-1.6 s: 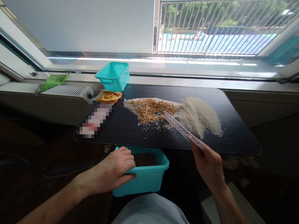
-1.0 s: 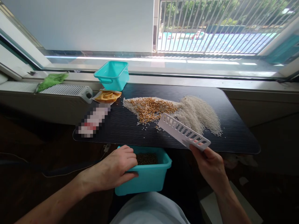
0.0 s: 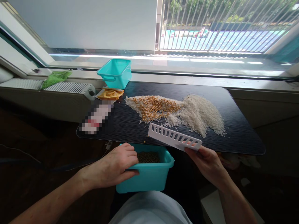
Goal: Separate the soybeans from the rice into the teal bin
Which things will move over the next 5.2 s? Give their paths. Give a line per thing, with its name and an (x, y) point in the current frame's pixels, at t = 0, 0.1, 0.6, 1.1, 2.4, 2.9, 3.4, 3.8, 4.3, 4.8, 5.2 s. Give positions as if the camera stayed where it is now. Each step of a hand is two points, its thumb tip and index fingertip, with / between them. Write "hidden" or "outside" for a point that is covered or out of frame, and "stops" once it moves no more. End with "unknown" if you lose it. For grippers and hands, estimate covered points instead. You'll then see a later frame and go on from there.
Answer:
teal plastic bin with soybeans: (145, 168) (144, 168) (137, 167) (136, 166) (140, 167) (140, 168) (141, 167) (141, 166) (140, 166) (137, 165) (134, 165)
white slotted plastic scraper: (174, 137) (173, 139) (158, 145) (167, 122) (164, 138) (178, 126) (174, 122) (172, 124) (168, 122) (161, 130) (153, 136)
left hand: (137, 170)/(131, 171) (136, 170)/(130, 171) (129, 169)/(124, 170) (129, 168)/(122, 171) (133, 171)/(127, 171) (133, 169)/(126, 172) (133, 170)/(127, 172) (133, 168)/(126, 171) (133, 168)/(127, 170) (130, 167)/(125, 169) (127, 169)/(122, 170)
right hand: (185, 148)/(178, 143) (184, 150)/(177, 146) (170, 151)/(163, 148) (175, 131)/(172, 126) (174, 148)/(167, 145) (183, 140)/(181, 135) (180, 134)/(176, 129) (179, 136)/(175, 131) (175, 133)/(171, 129) (172, 139)/(166, 138) (165, 143)/(160, 141)

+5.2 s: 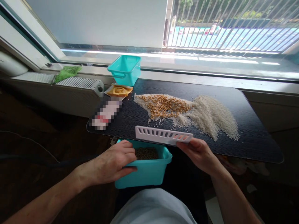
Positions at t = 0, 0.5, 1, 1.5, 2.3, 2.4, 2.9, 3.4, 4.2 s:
teal plastic bin with soybeans: (143, 164) (159, 169) (157, 170) (157, 169) (159, 168) (157, 167) (143, 162) (139, 161) (130, 180)
white slotted plastic scraper: (163, 136) (196, 145) (187, 117) (183, 127) (196, 138) (191, 133) (171, 128) (154, 129) (220, 137)
left hand: (135, 167)/(131, 168) (151, 171)/(145, 172) (149, 171)/(143, 174) (149, 170)/(143, 172) (152, 169)/(145, 169) (150, 170)/(143, 170) (137, 164)/(132, 165) (132, 162)/(127, 164) (105, 214)/(113, 221)
right hand: (177, 143)/(170, 141) (207, 157)/(201, 150) (196, 129)/(191, 126) (193, 137)/(187, 131) (204, 152)/(199, 144) (200, 146)/(195, 140) (180, 138)/(174, 134) (167, 138)/(160, 135) (223, 161)/(218, 151)

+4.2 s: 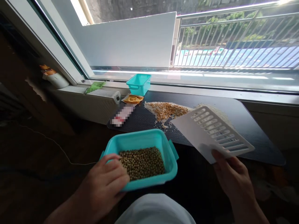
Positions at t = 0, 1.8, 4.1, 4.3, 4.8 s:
teal plastic bin with soybeans: (140, 161) (133, 125) hidden (165, 166) (167, 171)
white slotted plastic scraper: (212, 133) (206, 129) (188, 127) stops
left hand: (122, 179)/(127, 186) (119, 128)/(115, 126) unknown
right hand: (214, 151)/(212, 146) (211, 142)/(208, 136) (196, 134)/(194, 131) stops

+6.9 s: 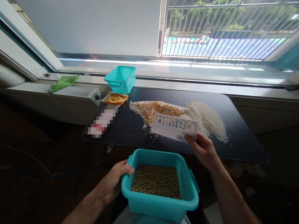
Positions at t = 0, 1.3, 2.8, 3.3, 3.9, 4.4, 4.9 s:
teal plastic bin with soybeans: (159, 185) (156, 179) hidden (154, 178) (144, 174) (138, 173) (155, 178)
white slotted plastic scraper: (175, 127) (180, 135) (171, 135) (162, 139) (152, 139) (161, 141) (179, 121)
right hand: (184, 135)/(182, 131) (191, 142)/(187, 137) (182, 143)/(178, 137) (174, 149)/(170, 142) (164, 145)/(158, 142) (171, 150)/(165, 145) (186, 133)/(182, 130)

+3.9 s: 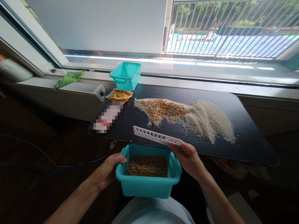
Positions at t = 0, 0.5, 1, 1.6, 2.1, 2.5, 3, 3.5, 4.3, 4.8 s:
teal plastic bin with soybeans: (148, 171) (142, 169) (159, 175) (162, 175) (164, 176) (165, 176) (168, 176) (153, 172) (151, 171) (159, 174)
white slotted plastic scraper: (157, 136) (166, 139) (184, 120) (186, 118) (180, 123) (182, 120) (198, 134) (186, 151) (191, 123) (187, 129)
left hand: (129, 159)/(130, 156) (124, 160)/(126, 156) (140, 162)/(140, 158) (142, 161)/(143, 158) (143, 162)/(143, 159) (144, 161)/(143, 159) (146, 161)/(147, 158) (134, 158)/(135, 156) (133, 160)/(134, 157) (139, 160)/(139, 159)
right hand: (169, 143)/(163, 140) (176, 148)/(170, 144) (192, 132)/(188, 129) (195, 128)/(190, 125) (192, 130)/(186, 128) (191, 128)/(187, 126) (206, 144)/(201, 139) (196, 157)/(189, 152) (196, 135)/(195, 130) (195, 139)/(191, 134)

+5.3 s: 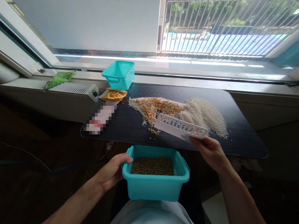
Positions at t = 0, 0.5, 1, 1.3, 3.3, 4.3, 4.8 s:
white slotted plastic scraper: (180, 128) (183, 132) (176, 133) (179, 135) (171, 127) (185, 122) (179, 131)
right hand: (189, 138)/(185, 133) (192, 143)/(187, 137) (186, 142)/(181, 137) (189, 145)/(184, 141) (178, 140)/(174, 135) (191, 134)/(187, 129) (187, 141)/(183, 137)

